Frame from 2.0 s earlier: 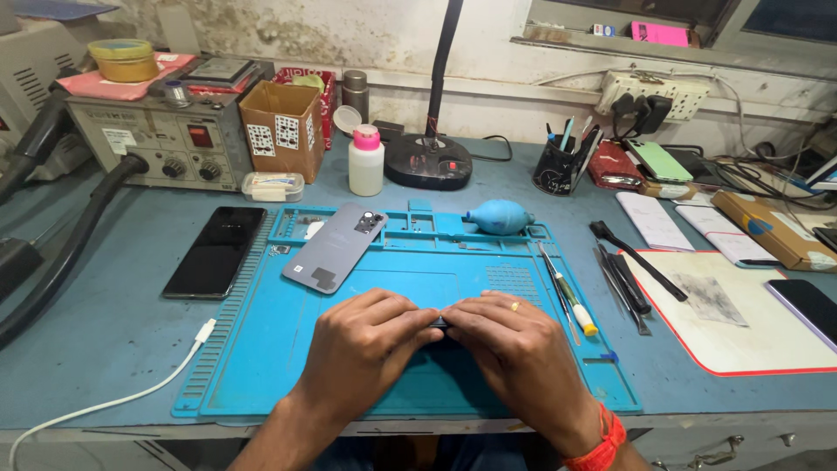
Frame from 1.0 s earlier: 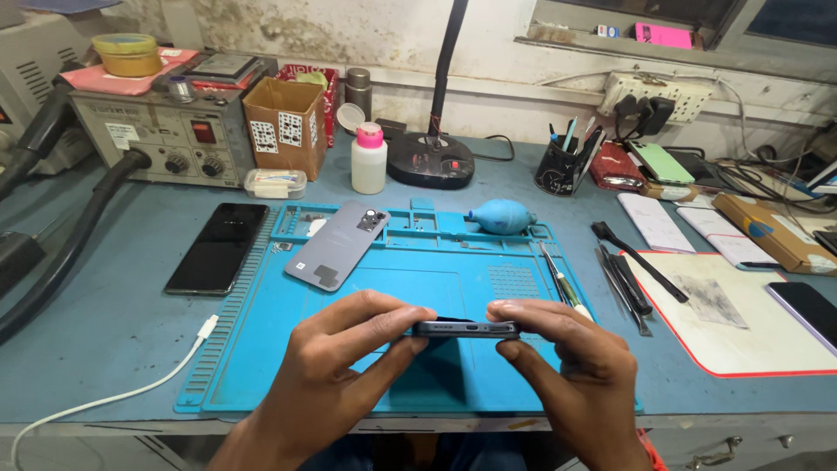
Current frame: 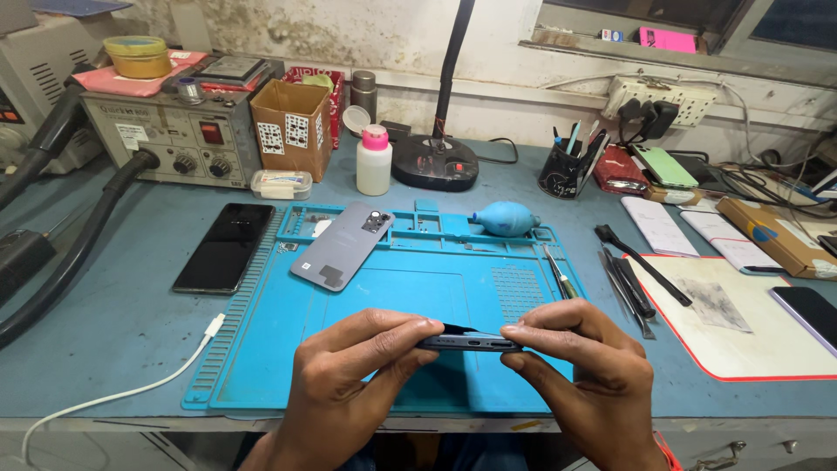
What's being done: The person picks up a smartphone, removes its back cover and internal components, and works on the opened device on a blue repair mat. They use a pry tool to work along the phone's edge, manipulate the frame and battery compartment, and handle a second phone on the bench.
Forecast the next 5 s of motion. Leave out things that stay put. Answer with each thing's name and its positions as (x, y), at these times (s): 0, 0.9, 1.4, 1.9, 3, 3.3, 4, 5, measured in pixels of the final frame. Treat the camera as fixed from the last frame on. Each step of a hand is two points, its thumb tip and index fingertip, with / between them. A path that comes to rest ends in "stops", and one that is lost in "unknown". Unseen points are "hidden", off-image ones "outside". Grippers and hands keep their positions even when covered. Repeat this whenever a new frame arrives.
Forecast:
dark blue smartphone without back cover: (469, 341) (464, 345) (464, 348) (468, 350) (471, 352) (481, 339) (446, 354) (441, 350)
left hand: (430, 356)/(435, 322) (424, 357)/(430, 324) (429, 365)/(433, 329) (426, 365)/(430, 328) (433, 369)/(438, 329) (446, 370)/(443, 325) (437, 364)/(448, 341) (441, 353)/(422, 322)
right hand: (507, 361)/(509, 326) (507, 372)/(502, 335) (504, 362)/(503, 348) (500, 379)/(504, 341) (502, 374)/(508, 340) (535, 345)/(539, 327) (524, 371)/(510, 347) (468, 348)/(458, 344)

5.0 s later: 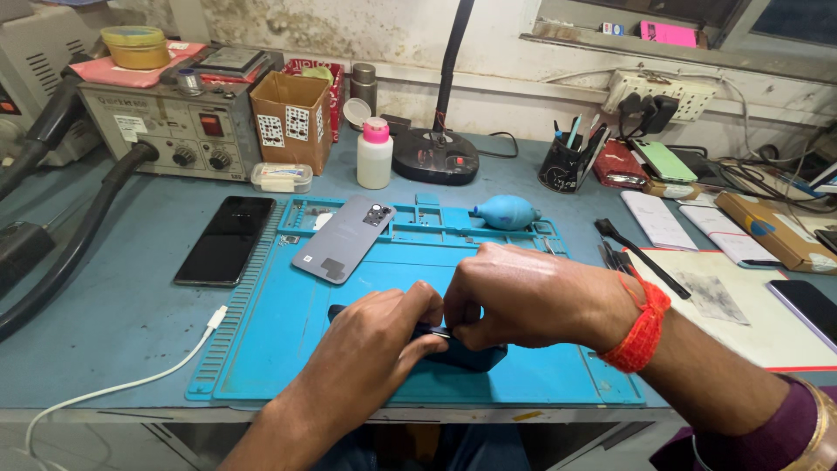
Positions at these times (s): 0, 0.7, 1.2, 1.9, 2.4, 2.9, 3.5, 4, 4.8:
dark blue smartphone without back cover: (442, 343) (440, 341) (440, 342) (440, 333) (435, 330) (437, 329) (450, 326) stops
left hand: (442, 345)/(424, 315) (441, 343)/(420, 320) (440, 346)/(418, 323) (440, 330)/(427, 302) (438, 325)/(444, 305) (445, 323)/(447, 301) (458, 320)/(462, 301) stops
right hand: (470, 341)/(459, 337) (493, 359)/(468, 335) (501, 364)/(456, 336) (518, 342)/(467, 315) (495, 321)/(476, 322) (498, 321)/(486, 319) (512, 328)/(484, 311) (516, 333)/(477, 313) (514, 343)/(482, 308)

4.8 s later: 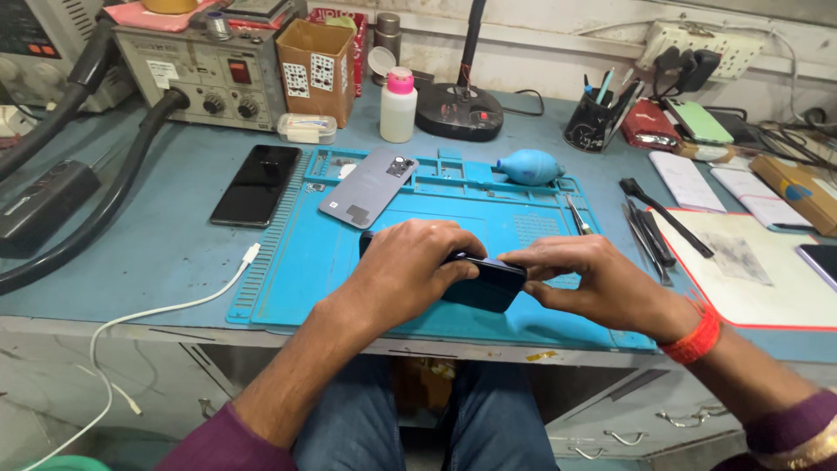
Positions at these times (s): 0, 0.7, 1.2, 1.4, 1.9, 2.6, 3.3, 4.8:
dark blue smartphone without back cover: (468, 277) (470, 284) (472, 284) (472, 281) (471, 261) (476, 252) (455, 250) (426, 272)
long black-handled pry knife: (575, 220) (575, 220) (575, 220) (575, 220) (575, 220) (575, 220) (575, 220) (643, 251)
left hand: (476, 274)/(478, 257) (478, 291)/(479, 269) (481, 292)/(483, 267) (482, 292)/(486, 267) (473, 265)/(482, 227) (468, 248)/(467, 190) (473, 229)/(460, 189) (362, 219)/(356, 219)
right hand: (530, 295)/(500, 260) (531, 288)/(512, 276) (537, 293)/(512, 277) (543, 286)/(512, 275) (542, 269)/(526, 249) (541, 240)/(516, 230) (579, 235)/(586, 232) (571, 276)/(568, 270)

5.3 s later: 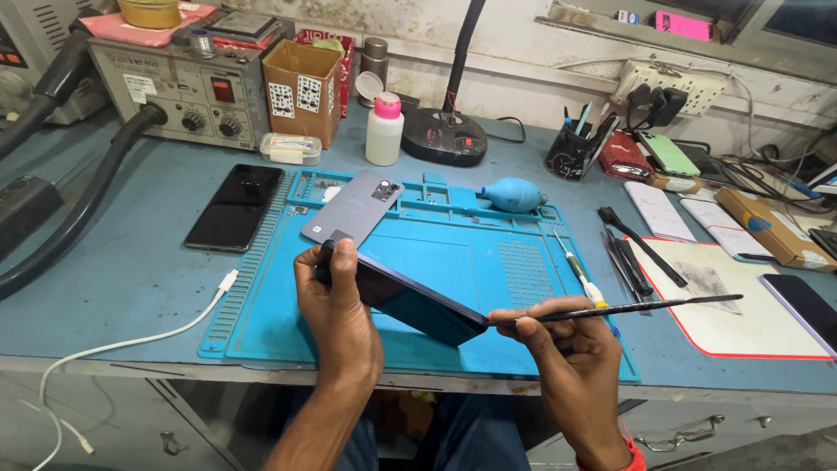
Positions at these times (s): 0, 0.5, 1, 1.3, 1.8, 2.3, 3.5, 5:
dark blue smartphone without back cover: (408, 298) (409, 294) (409, 293) (408, 292) (404, 292) (400, 290) (395, 286) (425, 285)
long black-handled pry knife: (615, 309) (629, 323) (620, 330) (583, 365) (553, 378) (531, 406) (495, 245) (568, 358)
left hand: (345, 248)/(336, 249) (348, 243)/(337, 253) (349, 241)/(341, 251) (347, 240)/(339, 254) (348, 235)/(343, 248) (350, 234)/(345, 244) (348, 240)/(342, 250) (411, 258)/(393, 255)
right hand: (525, 319)/(528, 309) (515, 313)/(528, 309) (509, 315)/(519, 305) (495, 324)/(505, 317) (485, 317)/(492, 316) (462, 312)/(468, 312) (426, 260)/(440, 259) (458, 290)/(489, 289)

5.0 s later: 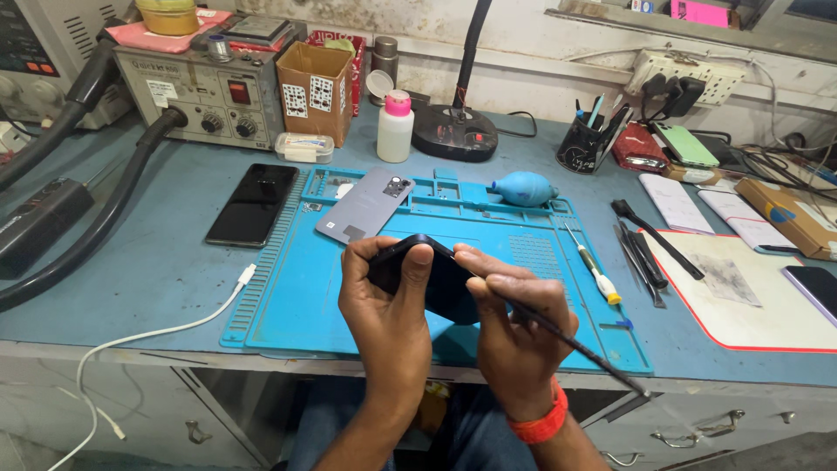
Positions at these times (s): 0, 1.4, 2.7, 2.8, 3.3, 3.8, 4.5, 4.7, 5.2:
dark blue smartphone without back cover: (435, 279) (456, 283) (489, 254) (489, 254) (492, 253) (493, 262) (495, 272) stops
long black-handled pry knife: (575, 345) (669, 276) (649, 376) (624, 290) (686, 327) (705, 250) (702, 208) (691, 211) (688, 209)
left hand: (421, 252)/(404, 250) (496, 282)/(456, 258) (533, 264)/(504, 233) (532, 259)/(500, 230) (536, 260)/(502, 233) (538, 270)/(492, 212) (510, 274)/(476, 232) (504, 270)/(474, 234) (503, 261)/(477, 228)
right hand: (468, 282)/(498, 281) (546, 266)/(572, 258) (548, 276)/(586, 284) (562, 264)/(598, 263) (560, 260)/(592, 266) (585, 249)/(598, 240) (585, 230)/(587, 226) (579, 227)/(585, 224) (572, 221)/(580, 220)

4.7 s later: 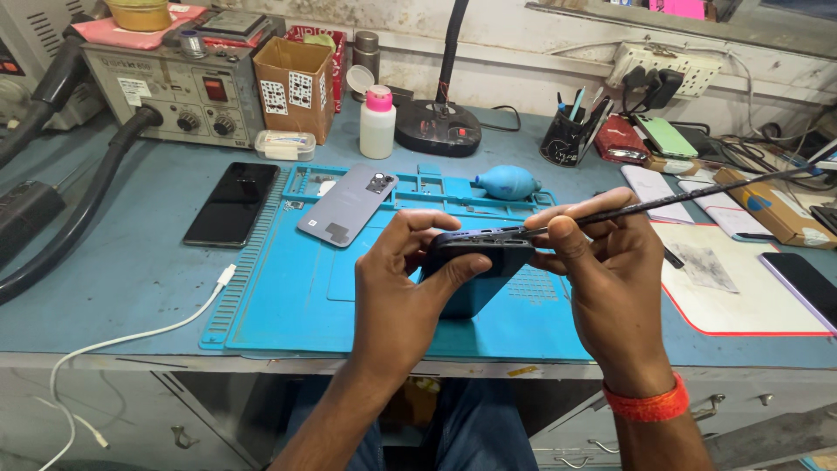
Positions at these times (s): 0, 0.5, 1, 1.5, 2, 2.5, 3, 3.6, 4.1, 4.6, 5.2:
dark blue smartphone without back cover: (476, 266) (474, 266) (470, 269) (477, 287) (480, 333) (484, 330) (482, 331) (472, 311) (474, 313) (473, 303) (481, 304)
long black-handled pry knife: (667, 200) (664, 199) (623, 215) (530, 271) (527, 259) stops
left hand: (487, 264)/(457, 229) (485, 254)/(460, 223) (484, 253)/(462, 225) (482, 305)/(481, 274) (472, 360)/(468, 319) (460, 352)/(461, 315) (455, 357)/(453, 314) (463, 318)/(471, 305) (465, 323)/(451, 298) (460, 310)/(450, 288) (453, 323)/(453, 277)
right hand: (559, 219)/(566, 216) (553, 214)/(562, 212) (575, 243)/(575, 217) (539, 289)/(552, 277) (517, 354)/(517, 316) (520, 348)/(518, 313) (522, 349)/(520, 316) (530, 323)/(514, 296) (533, 318)/(510, 300) (521, 326)/(508, 286) (513, 323)/(517, 281)

